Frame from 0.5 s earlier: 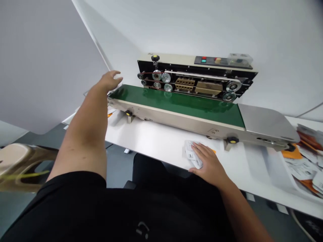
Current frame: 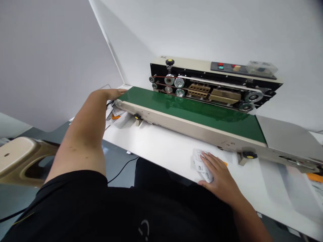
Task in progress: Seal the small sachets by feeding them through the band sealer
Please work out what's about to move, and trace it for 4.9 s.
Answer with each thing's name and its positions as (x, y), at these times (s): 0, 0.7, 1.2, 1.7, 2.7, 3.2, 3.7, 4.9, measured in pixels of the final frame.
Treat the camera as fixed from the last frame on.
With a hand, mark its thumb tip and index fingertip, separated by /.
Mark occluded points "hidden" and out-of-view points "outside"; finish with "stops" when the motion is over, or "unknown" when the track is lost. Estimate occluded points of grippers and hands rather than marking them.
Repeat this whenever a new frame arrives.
white printed sachet: hidden hidden (235, 168) (284, 113) (225, 102) stops
white printed sachet: hidden hidden (206, 152) (207, 150) (209, 142) (300, 127) (160, 96) (160, 96)
white printed sachet: hidden hidden (204, 165) (204, 165) (204, 165) (205, 170) (202, 151) (212, 113)
white printed sachet: hidden hidden (210, 170) (210, 170) (210, 170) (210, 170) (210, 170) (208, 163)
right hand: (198, 180)/(200, 156) (208, 172)/(215, 158) (233, 168)/(231, 164) (289, 122)/(282, 120) (222, 151)/(222, 142) (279, 114)/(279, 114) unknown

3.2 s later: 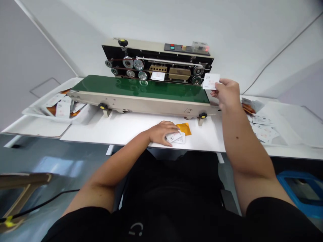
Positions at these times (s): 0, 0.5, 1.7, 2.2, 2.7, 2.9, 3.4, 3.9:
white printed sachet: (211, 81) (111, 74) (111, 74) (111, 74) (111, 74) (111, 74) (111, 74) hidden
white printed sachet: (173, 136) (166, 121) (154, 78) stops
white printed sachet: (180, 139) (180, 139) (176, 133) (173, 117) (205, 80) (196, 79) stops
orange sachet: (180, 127) (180, 127) (180, 127) (180, 127) (176, 132) (177, 126) (172, 129) hidden
left hand: (172, 147)/(180, 133) (169, 122)/(170, 120) (174, 134)/(176, 132) (169, 122)/(169, 119) (175, 139)/(179, 127) (174, 128)/(174, 128) (168, 120)/(167, 123) (177, 135)/(181, 123)

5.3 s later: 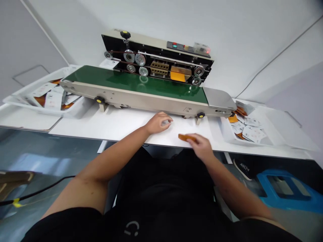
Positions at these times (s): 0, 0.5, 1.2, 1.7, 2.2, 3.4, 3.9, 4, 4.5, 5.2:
orange sachet: (186, 138) (210, 81) (204, 77) (172, 124) (173, 126) (173, 133) (185, 109) (188, 107) (189, 101) (208, 80)
left hand: (171, 124)/(172, 123) (170, 123)/(171, 124) (170, 126)/(172, 127) (172, 120)/(172, 120) (174, 125)/(173, 124) (174, 130)/(170, 133) (181, 109)/(179, 113) (185, 107)/(182, 111) (192, 104)/(184, 110) (180, 132)/(177, 130)
right hand: (188, 139)/(184, 136) (212, 84)/(217, 81) (206, 82)/(212, 81) (183, 127)/(178, 128) (177, 127)/(176, 127) (174, 131)/(174, 135) (184, 118)/(183, 119) (187, 117)/(186, 121) (191, 116)/(189, 118) (214, 91)/(215, 90)

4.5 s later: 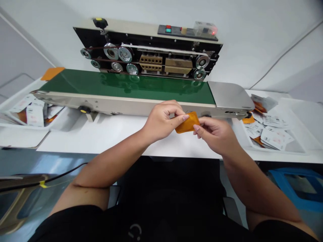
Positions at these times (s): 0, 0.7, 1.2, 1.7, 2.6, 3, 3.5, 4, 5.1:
orange sachet: (187, 122) (218, 85) (210, 74) (204, 72) (44, 73) stops
left hand: (193, 115)/(184, 121) (181, 143)/(178, 140) (180, 145)/(174, 142) (179, 145)/(173, 143) (178, 145)/(165, 143) (177, 143)/(165, 142) (179, 139)/(169, 141) stops
right hand: (193, 127)/(191, 129) (224, 89)/(225, 88) (218, 81)/(221, 77) (210, 78)/(213, 74) (188, 68)/(200, 75) (244, 117)/(250, 121) (256, 136)/(264, 120) (255, 132)/(259, 117) (260, 122)/(256, 118)

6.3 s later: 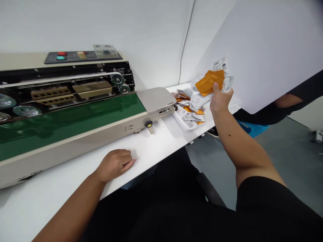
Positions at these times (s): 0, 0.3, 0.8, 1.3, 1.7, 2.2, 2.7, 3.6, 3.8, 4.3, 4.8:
bunch of white and orange sachets: (211, 82) (203, 81) (177, 120) (131, 153) (136, 150) hidden hidden hidden hidden hidden hidden
white printed sachet: hidden hidden hidden hidden (87, 169) (102, 176) (118, 97) (18, 141) stops
white printed sachet: hidden hidden hidden hidden (129, 159) (128, 161) (128, 163) (103, 153) (114, 159) (124, 155) (137, 91)
orange sachet: hidden hidden hidden hidden hidden hidden (134, 152) (128, 156) (128, 158) (133, 155) (131, 155)
left hand: (134, 158)/(126, 166) (134, 158)/(126, 166) (123, 156)/(123, 157) (116, 172)/(120, 165) (85, 163)/(89, 160) (113, 171)/(112, 161) (126, 172)/(130, 160) (86, 163)/(95, 163) (99, 165)/(104, 165) (115, 170)/(117, 172) (132, 166)/(131, 150)
right hand: (217, 80)/(221, 79) (210, 80)/(211, 79) (180, 126)/(180, 118) (137, 158)/(123, 159) (138, 158)/(127, 149) (120, 159)/(116, 144) (129, 90)/(130, 89) (134, 156)/(133, 149) (132, 156)/(129, 147) (125, 163)/(128, 154) (138, 92)/(139, 89)

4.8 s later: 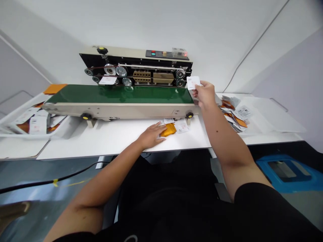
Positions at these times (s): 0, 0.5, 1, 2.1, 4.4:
white printed sachet: (193, 83) (175, 83) (175, 83) (175, 83) hidden
orange sachet: (167, 130) (159, 123) (162, 130) (185, 82) (113, 87)
orange sachet: hidden (167, 137) (167, 137) (168, 141) (161, 134)
left hand: (165, 139)/(168, 128) (157, 125)/(156, 123) (158, 129)/(157, 130) (165, 148)/(170, 138) (48, 91)/(45, 97)
right hand: (193, 84)/(194, 82) (180, 110)/(179, 108) (167, 131)/(167, 127) (190, 83)/(190, 84) (165, 136)/(169, 142)

